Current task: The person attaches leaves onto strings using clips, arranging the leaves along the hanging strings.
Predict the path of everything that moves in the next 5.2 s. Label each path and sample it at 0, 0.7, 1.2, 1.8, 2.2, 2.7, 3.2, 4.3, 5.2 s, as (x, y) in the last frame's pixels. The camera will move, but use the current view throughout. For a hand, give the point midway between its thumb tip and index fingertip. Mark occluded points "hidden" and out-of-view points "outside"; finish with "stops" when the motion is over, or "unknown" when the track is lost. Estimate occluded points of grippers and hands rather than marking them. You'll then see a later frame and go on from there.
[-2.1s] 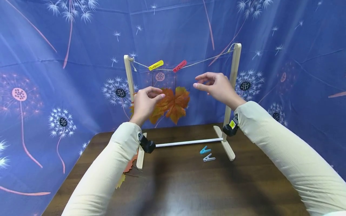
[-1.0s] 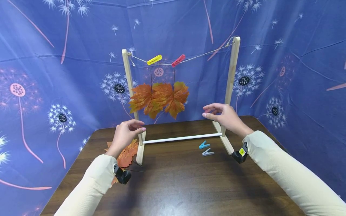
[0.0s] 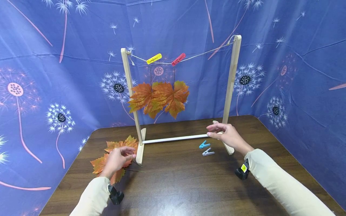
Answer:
light gray clothespin: (208, 152) (208, 152) (208, 152) (208, 152) (206, 152) (207, 153) (206, 152) (205, 141) (204, 129)
orange maple leaf: (105, 166) (105, 166) (105, 166) (105, 166) (105, 166) (106, 167) (105, 167) (118, 166) (137, 163)
left hand: (137, 155) (138, 166) (138, 170) (137, 173) (137, 173) (137, 174) (136, 174) (141, 156) (153, 141)
right hand: (211, 132) (213, 141) (213, 146) (212, 151) (212, 153) (212, 155) (212, 155) (212, 142) (210, 129)

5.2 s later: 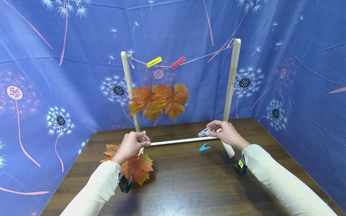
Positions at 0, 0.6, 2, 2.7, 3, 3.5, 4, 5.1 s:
light gray clothespin: (204, 132) (207, 123) (211, 94) (210, 77) (210, 70) (209, 61) (205, 54) (200, 58)
orange maple leaf: (136, 166) (149, 161) (171, 140) (183, 123) (188, 116) (192, 107) (198, 99) (196, 97)
left hand: (152, 144) (161, 136) (181, 115) (193, 97) (195, 89) (198, 79) (200, 70) (200, 70)
right hand: (210, 131) (211, 121) (217, 90) (216, 73) (217, 66) (215, 56) (211, 49) (207, 52)

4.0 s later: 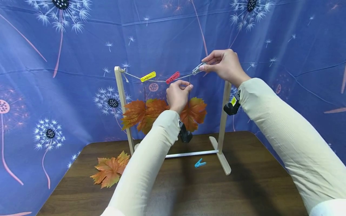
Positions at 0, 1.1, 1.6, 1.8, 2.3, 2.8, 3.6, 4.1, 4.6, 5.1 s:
orange maple leaf: (192, 113) (190, 111) (190, 112) (183, 112) stops
left hand: (195, 84) (195, 84) (194, 85) (193, 86) (189, 91) (185, 99) (165, 119) (155, 130) (143, 142) (133, 157)
right hand: (205, 64) (201, 67) (201, 68) (202, 67) (208, 65) (208, 77) (206, 102) (205, 117) (204, 129) (203, 140)

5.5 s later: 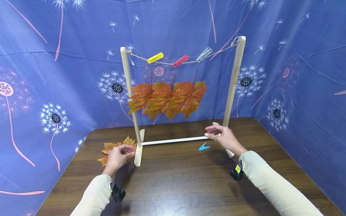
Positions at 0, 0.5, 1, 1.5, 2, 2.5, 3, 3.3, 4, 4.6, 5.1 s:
turquoise clothespin: (204, 148) (204, 148) (204, 148) (204, 147) (202, 150) (201, 150) (200, 149) (200, 149) (204, 146) (204, 142) (204, 134)
orange maple leaf: (115, 152) (115, 152) (115, 152) (115, 152) (115, 152) (119, 155) (113, 162) (112, 165) (124, 176) (131, 180) (139, 178)
left hand: (135, 153) (134, 160) (134, 165) (133, 167) (133, 169) (134, 171) (139, 169) (142, 168) (145, 163) (151, 159) (156, 152)
right hand: (209, 133) (209, 140) (209, 147) (207, 149) (207, 152) (207, 154) (206, 151) (206, 151) (209, 146) (208, 141) (208, 133)

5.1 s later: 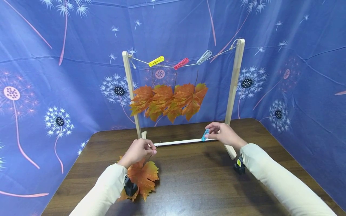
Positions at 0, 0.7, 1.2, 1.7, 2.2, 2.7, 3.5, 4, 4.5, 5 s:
turquoise clothespin: (205, 135) (206, 125) (207, 118) (210, 109) (213, 98) (218, 84) (226, 59) (227, 49) (225, 49) (225, 51)
orange maple leaf: (141, 176) (152, 167) (161, 158) (168, 150) (176, 140) (188, 128) (202, 112) (212, 102) (215, 95) (215, 94)
left hand: (157, 153) (166, 144) (173, 136) (182, 127) (191, 118) (203, 106) (215, 84) (222, 73) (223, 67) (223, 66)
right hand: (209, 134) (209, 124) (211, 116) (214, 106) (219, 94) (226, 79) (234, 53) (235, 41) (233, 41) (231, 44)

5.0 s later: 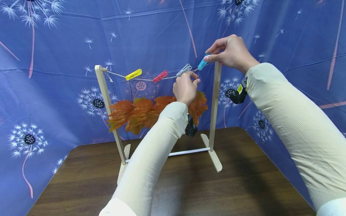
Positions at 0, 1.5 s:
orange maple leaf: (196, 106) (190, 110)

